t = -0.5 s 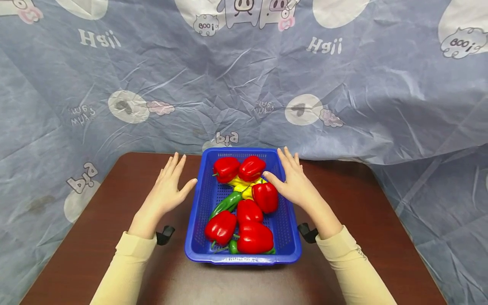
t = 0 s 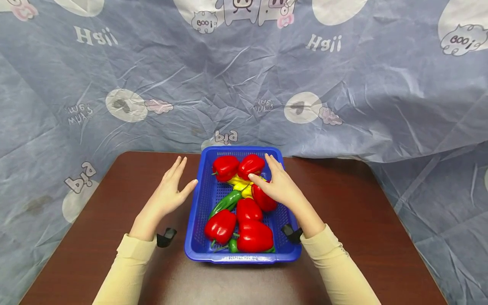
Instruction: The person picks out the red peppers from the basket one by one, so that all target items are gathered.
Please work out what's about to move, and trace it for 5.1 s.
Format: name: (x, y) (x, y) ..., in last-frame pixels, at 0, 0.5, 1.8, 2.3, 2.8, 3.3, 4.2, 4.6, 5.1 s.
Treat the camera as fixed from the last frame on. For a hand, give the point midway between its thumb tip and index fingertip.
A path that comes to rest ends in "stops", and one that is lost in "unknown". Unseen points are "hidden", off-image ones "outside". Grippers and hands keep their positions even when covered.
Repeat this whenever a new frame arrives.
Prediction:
red bell pepper: (264, 197) (264, 197) (265, 190) (268, 179) (298, 162) (313, 174) (311, 183) (307, 183) (306, 184)
left hand: (196, 169) (198, 180) (202, 191) stops
right hand: (264, 165) (266, 175) (268, 185) (277, 172) (310, 157) (326, 171) (321, 179) (316, 177) (317, 177)

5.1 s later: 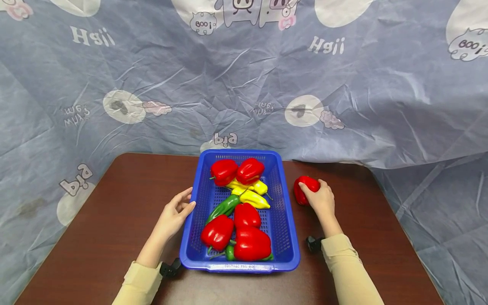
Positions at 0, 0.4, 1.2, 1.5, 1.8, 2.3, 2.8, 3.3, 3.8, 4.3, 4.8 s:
red bell pepper: (250, 171) (250, 171) (250, 171) (250, 171) (250, 171) (250, 171) (250, 171) (246, 174) (250, 165) (272, 156) (302, 157)
right hand: (317, 182) (318, 181) (304, 149) (284, 146) (270, 154) (264, 166) (262, 170) (257, 170) (262, 162) (284, 154) (316, 154)

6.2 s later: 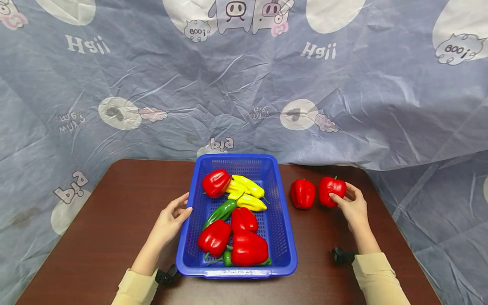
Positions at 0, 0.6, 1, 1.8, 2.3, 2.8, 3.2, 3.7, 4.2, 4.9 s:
right hand: (346, 188) (341, 191) (341, 191) (350, 184) (334, 169) (296, 186) (268, 217) (253, 239) (248, 246) (250, 238)

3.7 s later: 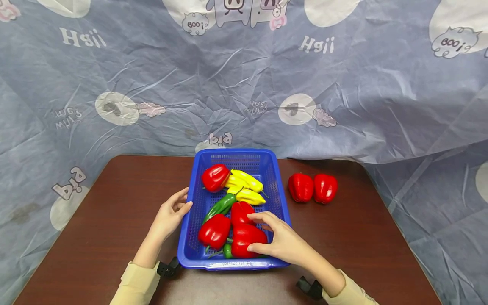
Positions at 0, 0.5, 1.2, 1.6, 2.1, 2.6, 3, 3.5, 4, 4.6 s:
red bell pepper: (249, 241) (249, 242) (248, 237) (270, 203) (309, 193) (316, 205) (312, 213) (309, 214) stops
right hand: (253, 232) (248, 239) (250, 232) (281, 199) (321, 190) (329, 200) (324, 207) (322, 208) (319, 208) (318, 208)

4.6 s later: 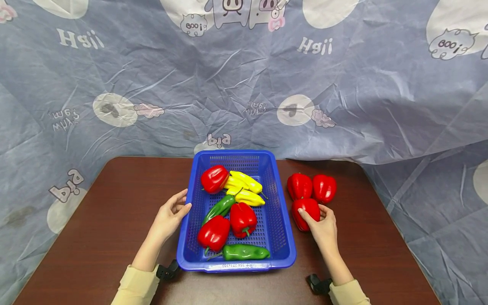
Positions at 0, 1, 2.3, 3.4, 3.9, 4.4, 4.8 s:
right hand: (317, 208) (290, 183) (246, 165) (225, 165) (227, 164) (226, 169) (223, 174)

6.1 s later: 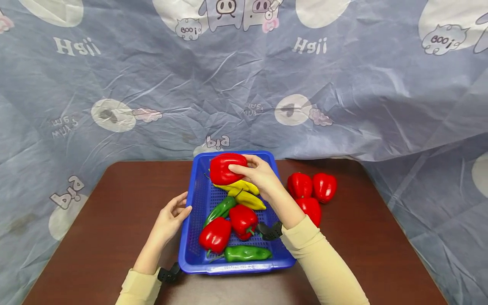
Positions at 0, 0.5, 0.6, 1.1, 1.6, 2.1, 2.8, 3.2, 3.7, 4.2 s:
red bell pepper: (228, 169) (259, 165) (267, 165) (307, 174) (331, 186) (341, 203) (337, 211) (335, 213) stops
right hand: (240, 162) (274, 163) (282, 165) (320, 172) (346, 190) (354, 210) (346, 218) stops

